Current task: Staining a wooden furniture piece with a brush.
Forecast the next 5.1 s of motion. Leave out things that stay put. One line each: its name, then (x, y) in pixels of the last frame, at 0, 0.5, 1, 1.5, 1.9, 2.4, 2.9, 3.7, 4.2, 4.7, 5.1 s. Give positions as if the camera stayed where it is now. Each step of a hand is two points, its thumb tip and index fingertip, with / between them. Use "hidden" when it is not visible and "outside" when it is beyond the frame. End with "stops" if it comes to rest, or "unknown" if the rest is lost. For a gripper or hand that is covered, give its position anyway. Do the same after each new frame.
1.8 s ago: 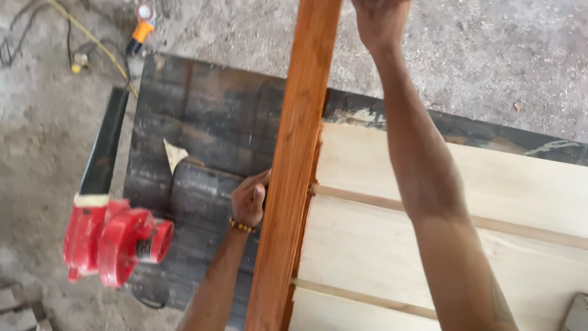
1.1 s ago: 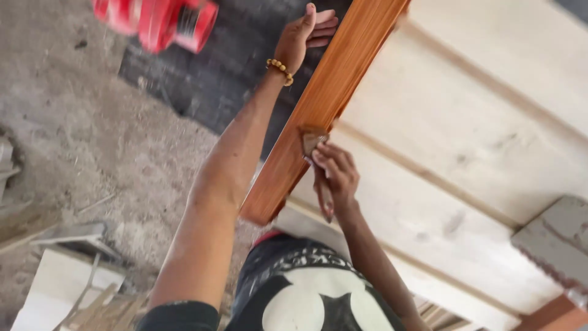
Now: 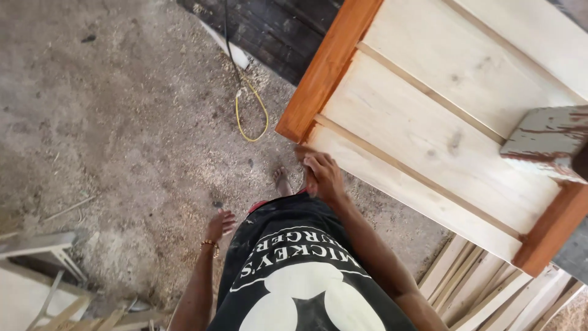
paintbrush: (309, 167) (479, 230) outside (562, 171) outside outside (526, 53) outside outside (491, 45) outside
rectangular stain can: (553, 143) (553, 143) (553, 143) (547, 165) (548, 162) (539, 153) (404, 115) (362, 113) (373, 101) (370, 112) (381, 112)
left hand: (224, 203)/(235, 207) (306, 160)/(305, 152) (554, 234)/(530, 179) (549, 200)/(548, 163) (556, 192)/(555, 156) (550, 184)/(558, 150) (411, 141)/(397, 104) (376, 124)/(368, 98) (385, 114)/(386, 92) (382, 126)/(369, 95) (384, 133)/(360, 86)
right hand: (309, 168)/(309, 159) (478, 225)/(484, 227) outside (570, 178)/(570, 175) outside outside (517, 53)/(527, 46) outside (587, 92)/(582, 95) (501, 43)/(490, 44) outside

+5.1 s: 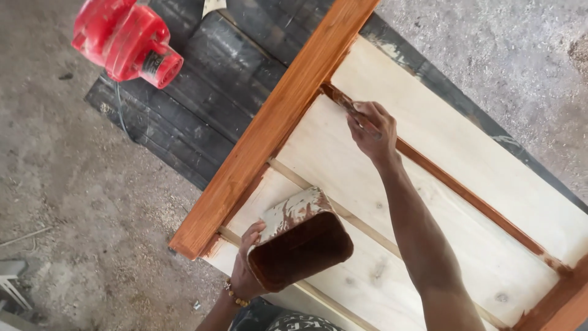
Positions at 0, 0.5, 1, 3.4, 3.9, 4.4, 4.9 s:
paintbrush: (352, 109) (343, 102) (361, 82) outside (511, 200) (435, 145) (389, 114)
right hand: (347, 114)/(354, 113) (338, 101)/(341, 99) (350, 98)/(354, 93) outside (505, 193)/(503, 202) (431, 137)/(437, 149) (382, 113)/(388, 106)

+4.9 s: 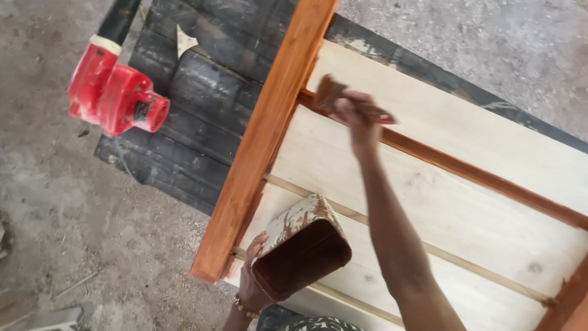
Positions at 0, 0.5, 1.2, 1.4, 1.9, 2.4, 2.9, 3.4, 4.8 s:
paintbrush: (349, 102) (485, 179) (401, 263) (399, 258) (415, 257) (423, 161) (530, 141) (392, 125) (571, 213)
rectangular stain can: (300, 248) (293, 248) (358, 275) (359, 279) (342, 269) (317, 224) (285, 209) (290, 236) hidden
left hand: (294, 282)/(257, 245) (292, 279)/(259, 244) (348, 301)/(327, 251) (343, 303)/(334, 257) (336, 300)/(321, 251) (309, 259)/(275, 224) (294, 241)/(267, 211) (294, 260)/(270, 232) unknown
right hand: (342, 102)/(346, 95) (470, 169)/(480, 169) (383, 259)/(389, 249) (382, 259)/(384, 248) (395, 247)/(407, 249) (424, 160)/(424, 157) (512, 134)/(519, 134) (399, 115)/(404, 117) (552, 203)/(562, 208)

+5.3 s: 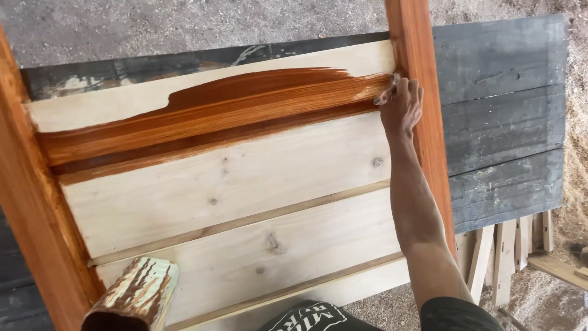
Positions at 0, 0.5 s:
paintbrush: (390, 92) (179, 131)
right hand: (393, 89)/(396, 93) (177, 135)/(187, 131)

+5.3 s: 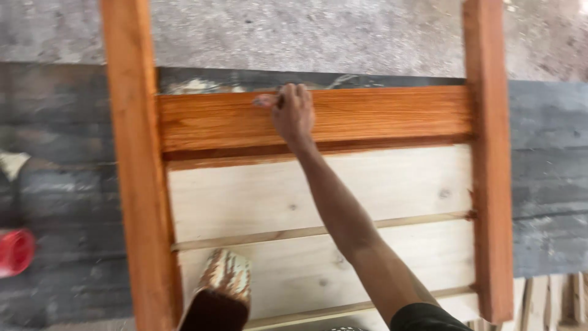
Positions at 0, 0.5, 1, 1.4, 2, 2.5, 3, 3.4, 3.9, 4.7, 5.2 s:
paintbrush: (274, 100) (161, 96) (288, 161) (540, 109) (512, 255) outside outside outside outside (452, 210) (232, 220)
rectangular stain can: hidden hidden hidden (187, 322) outside outside outside outside outside outside outside
right hand: (282, 98)/(286, 96) (146, 99)/(157, 93) (274, 163)/(282, 159) (529, 116)/(537, 112) (504, 253)/(509, 247) outside outside outside outside (433, 205)/(443, 203) (233, 225)/(235, 217)

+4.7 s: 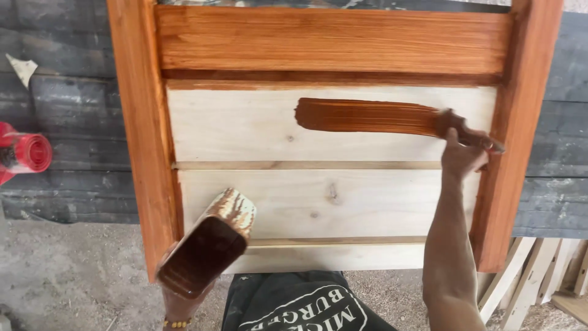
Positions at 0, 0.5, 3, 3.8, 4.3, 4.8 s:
paintbrush: (467, 134) (231, 144) (199, 147) (308, 137) (497, 140) (441, 125)
rectangular stain can: (208, 246) (194, 258) (80, 197) (58, 201) (73, 197) (90, 193)
left hand: (218, 270)/(185, 247) (199, 290)/(145, 260) (118, 212)/(93, 212) (98, 218)/(74, 218) unknown
right hand: (447, 130)/(458, 127) (233, 149)/(233, 140) (202, 144)/(209, 150) (292, 135)/(303, 135) (492, 141)/(500, 134) (447, 120)/(444, 133)

